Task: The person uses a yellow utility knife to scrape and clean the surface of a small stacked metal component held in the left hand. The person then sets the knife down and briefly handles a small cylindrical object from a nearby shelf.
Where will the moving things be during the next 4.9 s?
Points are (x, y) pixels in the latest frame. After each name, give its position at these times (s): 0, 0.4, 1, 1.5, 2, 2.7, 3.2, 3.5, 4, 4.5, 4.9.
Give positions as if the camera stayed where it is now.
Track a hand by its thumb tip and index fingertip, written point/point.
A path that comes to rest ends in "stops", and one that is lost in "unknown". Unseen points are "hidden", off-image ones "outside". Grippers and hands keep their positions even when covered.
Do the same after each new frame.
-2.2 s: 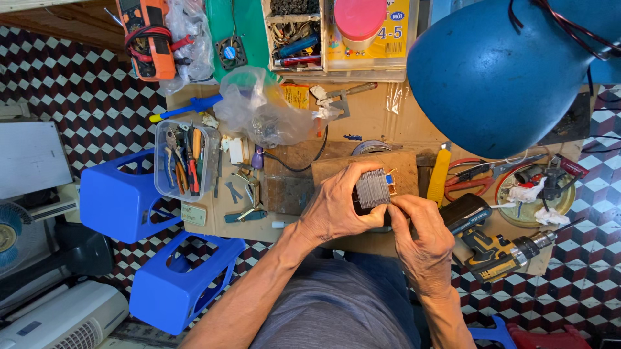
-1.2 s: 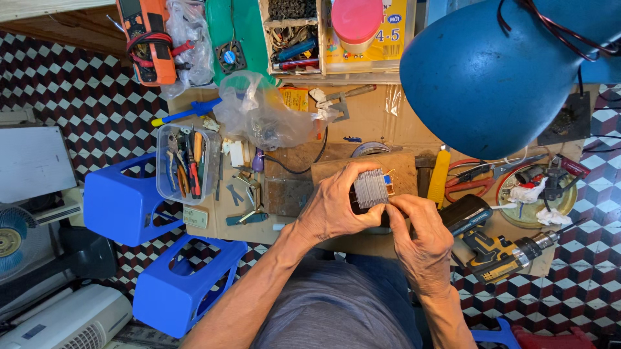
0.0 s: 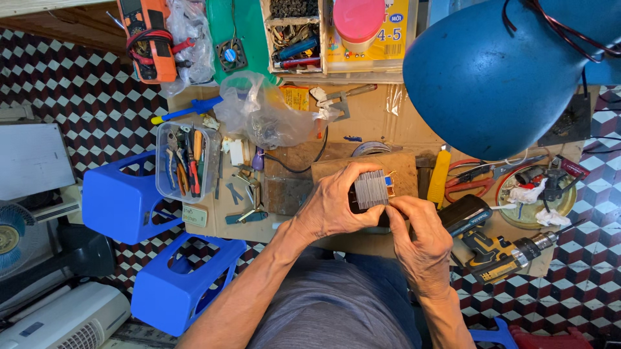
small transformer with stacked metal core: (371, 190) (370, 194) (380, 172) hidden hidden (379, 195) (360, 155) stops
left hand: (380, 211)/(375, 166) (385, 214)/(383, 172) (408, 193)/(408, 142) (431, 158)/(424, 106) (438, 173)/(428, 128) (439, 272)/(426, 244) outside outside outside outside outside
right hand: (390, 211)/(395, 202) (396, 222)/(399, 211) (526, 200)/(572, 176) outside (569, 181)/(591, 149) outside outside outside outside outside unknown

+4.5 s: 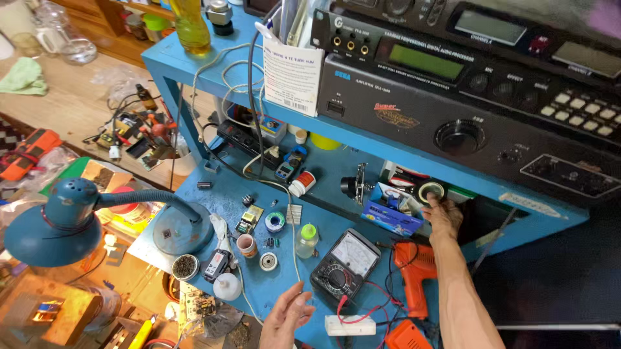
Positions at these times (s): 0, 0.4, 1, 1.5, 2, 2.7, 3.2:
small transformer with stacked metal core: (35, 311) (35, 311) (35, 311) (35, 311) (35, 311) (35, 311) (30, 344)
magnifying glass on a helping-hands stand: (430, 193) (405, 186) (448, 284) outside outside outside outside
left hand: (298, 299)/(299, 286) (304, 304)/(304, 293) outside outside outside outside outside/(35, 323)
right hand: (429, 194)/(434, 196) (415, 177)/(422, 175) (454, 279)/(450, 278) outside outside outside outside

